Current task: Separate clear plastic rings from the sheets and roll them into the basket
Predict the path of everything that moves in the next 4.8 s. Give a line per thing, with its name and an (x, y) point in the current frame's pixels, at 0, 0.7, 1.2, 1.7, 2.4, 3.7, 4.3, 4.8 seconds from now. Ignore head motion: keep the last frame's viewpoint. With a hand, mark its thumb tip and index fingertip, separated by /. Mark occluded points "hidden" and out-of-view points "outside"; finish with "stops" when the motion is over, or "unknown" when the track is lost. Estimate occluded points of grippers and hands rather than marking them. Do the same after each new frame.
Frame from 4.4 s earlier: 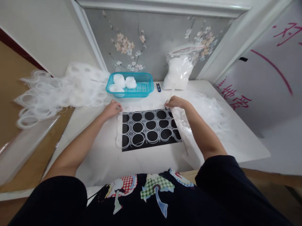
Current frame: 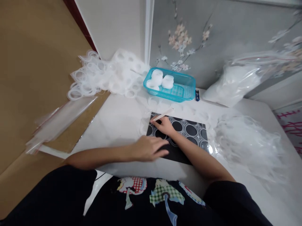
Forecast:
white pen-like tool: (161, 116) (162, 118) (182, 112) (185, 115) (193, 116) (216, 117) (194, 128) (214, 118)
left hand: (168, 155)/(169, 147) (151, 135)/(149, 125) (152, 137)/(149, 128) (154, 119)/(156, 113) (154, 118)/(155, 115) (156, 133)/(159, 132) (171, 137)/(173, 131) (168, 138)/(171, 131)
right hand: (151, 120)/(150, 123) (152, 122)/(150, 124) (172, 107)/(168, 106) (167, 115)/(164, 117) (174, 112)/(171, 112) (198, 109)/(192, 107) (179, 125)/(176, 127) (203, 117)/(197, 115)

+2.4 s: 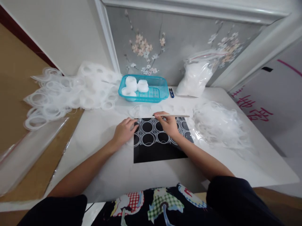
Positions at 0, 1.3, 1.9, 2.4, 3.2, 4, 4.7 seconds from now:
white pen-like tool: (172, 116) (190, 111) (176, 125) (190, 112) (204, 125) (187, 129) (203, 126)
left hand: (138, 126)/(139, 123) (144, 140)/(146, 138) (159, 140)/(160, 133) (157, 141)/(158, 134) (170, 141)/(170, 133) (170, 140)/(170, 132) (182, 139)/(182, 129)
right hand: (155, 115)/(152, 117) (174, 107)/(169, 106) (163, 126)/(161, 129) (181, 113)/(176, 113) (189, 120)/(185, 120) (174, 129)/(171, 129) (188, 125)/(184, 126)

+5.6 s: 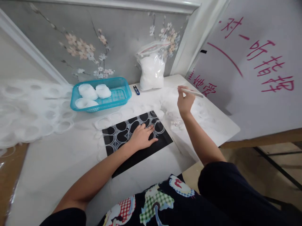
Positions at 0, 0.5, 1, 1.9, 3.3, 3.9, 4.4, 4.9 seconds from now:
clear plastic ring sheet: (132, 128) (130, 132) (131, 131) (131, 133) stops
white pen-like tool: (192, 92) (175, 127) (171, 133) (206, 106) (175, 125) (172, 132) (174, 130) (175, 129)
bunch of clear plastic rings: hidden hidden hidden (187, 111) (160, 131) (155, 135) (157, 134) hidden
left hand: (156, 138)/(154, 129) (160, 144)/(158, 136) (159, 145)/(159, 136) (161, 138)/(162, 133) (157, 132)/(156, 134) (155, 131)/(153, 136) (147, 134)/(152, 132) unknown
right hand: (176, 93)/(171, 93) (161, 130)/(159, 130) (160, 133)/(156, 133) (186, 105)/(184, 105) (166, 128)/(162, 127) (164, 139)/(160, 138) (184, 129)/(182, 127) (158, 134)/(156, 134)

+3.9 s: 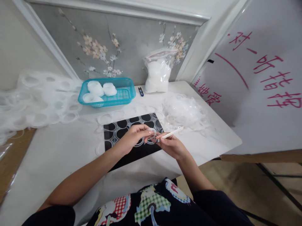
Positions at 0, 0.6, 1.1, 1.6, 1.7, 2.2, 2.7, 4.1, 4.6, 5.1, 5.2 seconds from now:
clear plastic ring sheet: (129, 128) (129, 128) (129, 128) (129, 133) (128, 132) (129, 133) (129, 134) (127, 137) (124, 139) (122, 140) (122, 141)
white pen-like tool: (170, 134) (172, 133) (174, 132) (166, 135) (166, 135) (166, 138) (186, 114) (186, 119) (141, 136) stops
left hand: (153, 131)/(151, 135) (145, 131)/(150, 130) unknown
right hand: (161, 139)/(158, 138) (180, 131)/(180, 130) (157, 135)/(155, 135) (152, 140)/(151, 140) (152, 140)/(151, 140) (152, 140)/(151, 140) (177, 113)/(173, 113) (163, 117)/(157, 115) (128, 145)/(127, 145) stops

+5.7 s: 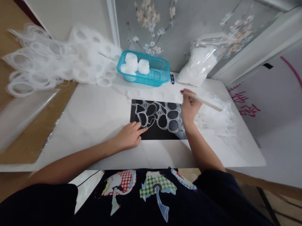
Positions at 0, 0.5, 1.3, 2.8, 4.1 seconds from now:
clear plastic ring sheet: (156, 112) (155, 111) (154, 112) (154, 115) (184, 107)
white pen-like tool: (203, 101) (163, 116) (163, 115) (200, 91) (231, 150)
left hand: (139, 134)/(147, 128) (135, 131)/(141, 124) (125, 130)/(126, 129) (128, 138)/(134, 138) (203, 81)/(197, 84)
right hand: (184, 93)/(177, 91) (146, 119)/(144, 119) (145, 120)/(143, 120) (179, 83)/(174, 80) (222, 150)/(216, 147)

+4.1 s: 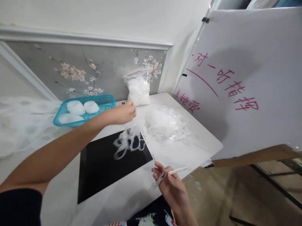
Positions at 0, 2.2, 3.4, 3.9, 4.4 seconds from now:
white pen-like tool: (174, 171) hidden (82, 159) stops
bunch of clear plastic rings: (160, 178) (89, 165) (78, 151) (78, 154) (97, 146)
left hand: (135, 114)/(133, 116) (96, 170)/(102, 177) (75, 166)/(85, 177) (71, 174)/(87, 179) (76, 159)/(90, 140)
right hand: (169, 174)/(166, 172) (98, 145)/(82, 153) (124, 123)/(71, 133) (118, 123)/(73, 134) unknown

